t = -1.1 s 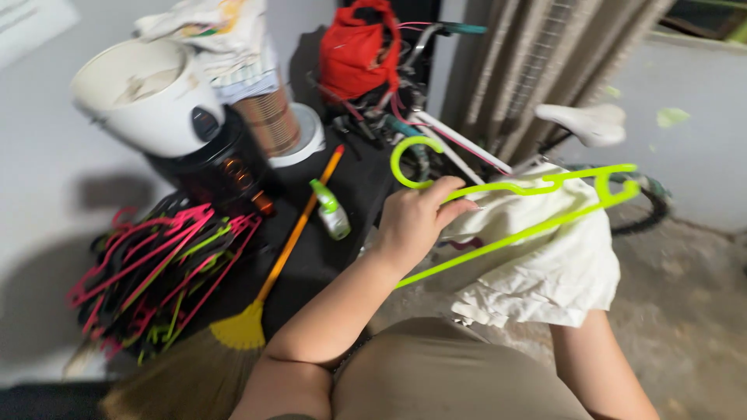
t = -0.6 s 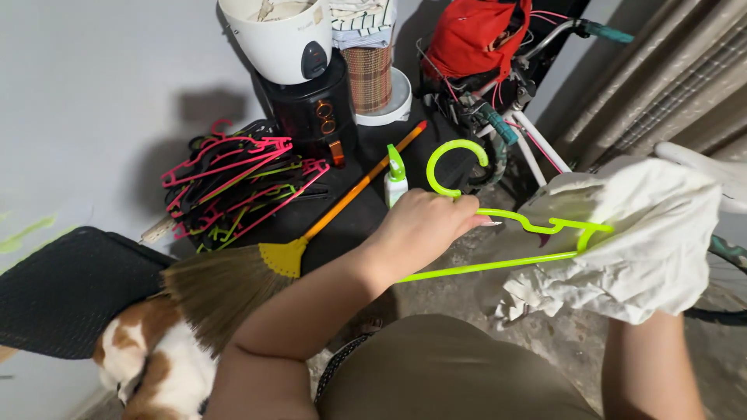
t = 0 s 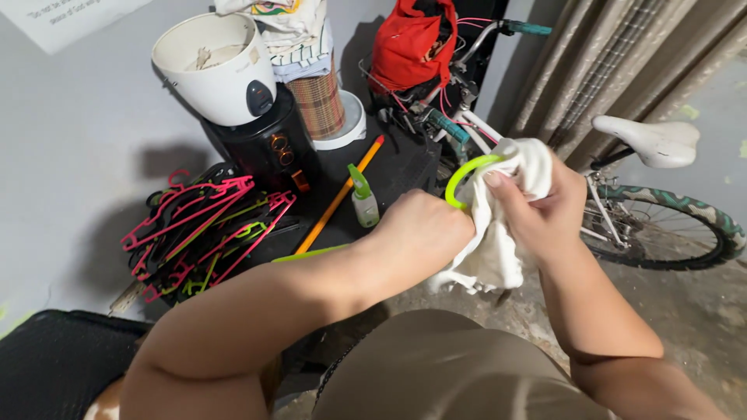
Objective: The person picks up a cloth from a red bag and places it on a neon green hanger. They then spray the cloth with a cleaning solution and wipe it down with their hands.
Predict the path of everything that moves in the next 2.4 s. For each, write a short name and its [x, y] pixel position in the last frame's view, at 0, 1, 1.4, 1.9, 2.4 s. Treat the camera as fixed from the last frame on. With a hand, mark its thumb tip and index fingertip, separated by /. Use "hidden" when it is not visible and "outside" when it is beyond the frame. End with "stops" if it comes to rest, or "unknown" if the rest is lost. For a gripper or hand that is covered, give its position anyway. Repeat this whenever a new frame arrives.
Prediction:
neon green hanger: [453, 222] [451, 230] [451, 237] [442, 251] [444, 235]
white cloth: [496, 219] [493, 229] [498, 242] [502, 261] [516, 249]
left hand: [448, 236]/[445, 235] [444, 248]/[444, 242] [452, 259]/[450, 253] [444, 269]/[440, 268] [455, 256]/[445, 249]
right hand: [500, 179]/[506, 158] [494, 200]/[494, 189] [487, 194]/[499, 182] [501, 223]/[511, 213] [523, 216]/[516, 201]

